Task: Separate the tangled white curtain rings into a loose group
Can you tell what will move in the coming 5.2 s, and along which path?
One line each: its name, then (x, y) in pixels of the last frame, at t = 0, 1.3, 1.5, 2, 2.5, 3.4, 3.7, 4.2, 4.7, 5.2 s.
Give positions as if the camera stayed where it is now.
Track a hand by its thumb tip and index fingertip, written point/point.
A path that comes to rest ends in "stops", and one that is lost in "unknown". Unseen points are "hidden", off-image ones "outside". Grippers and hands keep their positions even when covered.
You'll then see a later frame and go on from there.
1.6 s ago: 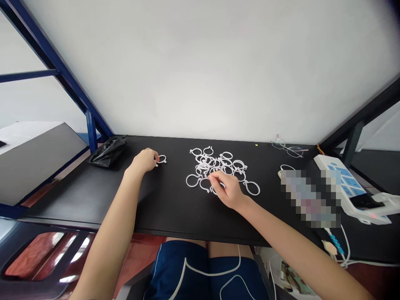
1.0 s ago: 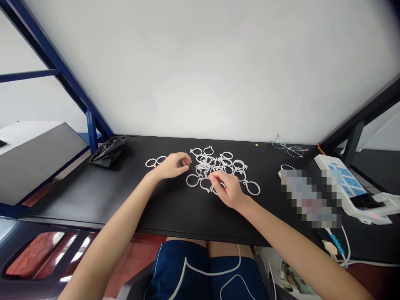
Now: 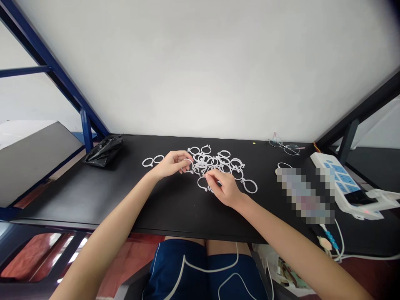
white curtain ring: (187, 164) (193, 171) (194, 171) (197, 168) stops
left hand: (193, 162)/(192, 163) (197, 169)/(205, 162) (198, 169)/(205, 162) (201, 174)/(208, 163) (204, 177)/(203, 165) (202, 174)/(202, 162) (203, 174)/(203, 161) (204, 176)/(201, 166) stops
right hand: (208, 177)/(207, 182) (202, 181)/(199, 178) (202, 179)/(200, 180) (207, 173)/(205, 175) (207, 171)/(208, 173) (205, 173)/(202, 171) (205, 174)/(203, 174) stops

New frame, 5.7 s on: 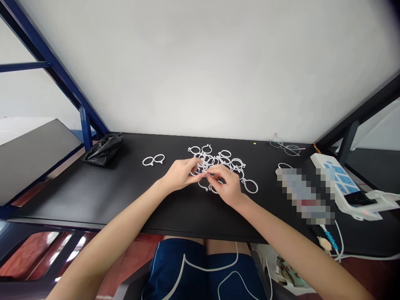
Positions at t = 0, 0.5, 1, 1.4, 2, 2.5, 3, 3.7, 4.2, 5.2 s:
white curtain ring: (199, 168) (199, 169) (172, 154) hidden hidden hidden (165, 155) stops
white curtain ring: (204, 182) (204, 182) (204, 182) (204, 182) (204, 182) (201, 182) (201, 179) (202, 167) (201, 169) (206, 166)
left hand: (205, 174)/(201, 165) (207, 177)/(206, 165) (170, 156)/(181, 149) (172, 158)/(179, 153) (168, 156)/(171, 153) (169, 156)/(172, 153) (179, 157)/(186, 154) (192, 167)/(196, 168) (193, 166)/(195, 166) (208, 179)/(210, 161)
right hand: (208, 175)/(207, 175) (210, 173)/(207, 174) (211, 171)/(208, 173) (212, 171)/(209, 173) (211, 173)/(208, 176) (200, 192)/(201, 187) (204, 185)/(203, 185) (210, 173)/(206, 174) (212, 174)/(209, 172) (217, 169)/(210, 168)

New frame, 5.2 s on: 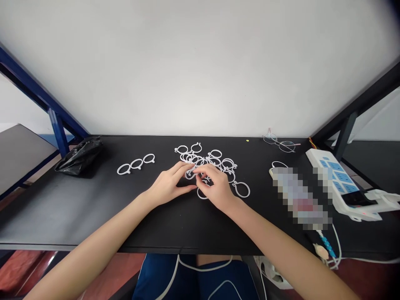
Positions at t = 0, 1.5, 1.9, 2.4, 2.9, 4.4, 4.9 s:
left hand: (193, 186)/(195, 166) (187, 183)/(195, 166) (188, 182)/(192, 163) (187, 180)/(194, 168) (188, 182)/(194, 169) (161, 168)/(161, 169) (156, 168)/(162, 165)
right hand: (202, 176)/(193, 175) (196, 183)/(189, 178) (195, 181)/(188, 176) (196, 179)/(193, 177) (197, 179)/(193, 179) (190, 186)/(192, 191) (190, 187)/(192, 194)

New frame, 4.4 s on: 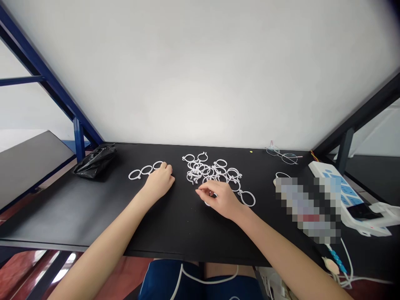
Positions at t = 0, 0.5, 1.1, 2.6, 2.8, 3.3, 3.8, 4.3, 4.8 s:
left hand: (170, 175)/(170, 176) (166, 175)/(171, 172) (163, 171)/(162, 168) (191, 179)/(197, 176) (190, 179)/(196, 175) (191, 180)/(193, 177) (193, 181)/(193, 179) (191, 179)/(195, 176) (187, 176)/(194, 174)

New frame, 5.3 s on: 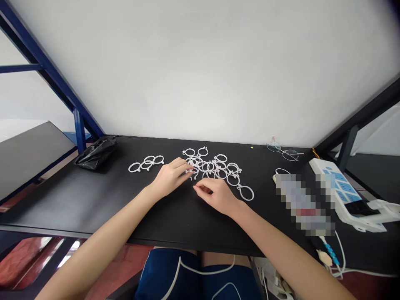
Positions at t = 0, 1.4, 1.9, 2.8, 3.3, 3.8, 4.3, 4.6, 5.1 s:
white curtain ring: (193, 171) (193, 172) (192, 175) (193, 178) stops
left hand: (192, 172)/(193, 170) (193, 175)/(194, 174) (195, 177)/(198, 176) (197, 181)/(195, 181) (196, 179)/(192, 181) (197, 181)/(194, 183) (201, 188)/(203, 172) (201, 186)/(199, 178) (201, 183)/(198, 181)
right hand: (197, 187)/(198, 193) (198, 185)/(195, 184) (197, 185)/(197, 178) (197, 184)/(197, 182) (201, 180)/(198, 181) stops

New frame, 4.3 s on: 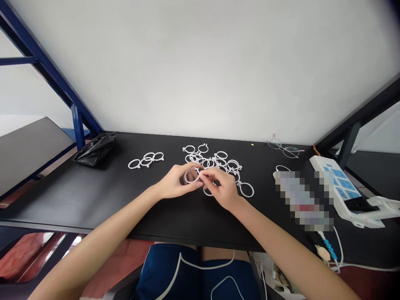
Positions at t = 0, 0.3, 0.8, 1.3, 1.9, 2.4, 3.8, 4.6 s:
white curtain ring: (192, 175) (190, 174) (191, 175) (191, 176) (191, 176) (191, 176) (191, 176) (169, 158)
left hand: (201, 184)/(203, 169) (201, 182)/(199, 174) (201, 180)/(198, 177) (202, 179)/(197, 184) (203, 177)/(197, 184) (203, 178)/(197, 186) (202, 178)/(196, 185) (173, 158)/(170, 163)
right hand: (202, 178)/(200, 177) (202, 177)/(200, 177) (201, 177)/(201, 179) (203, 177)/(206, 187) stops

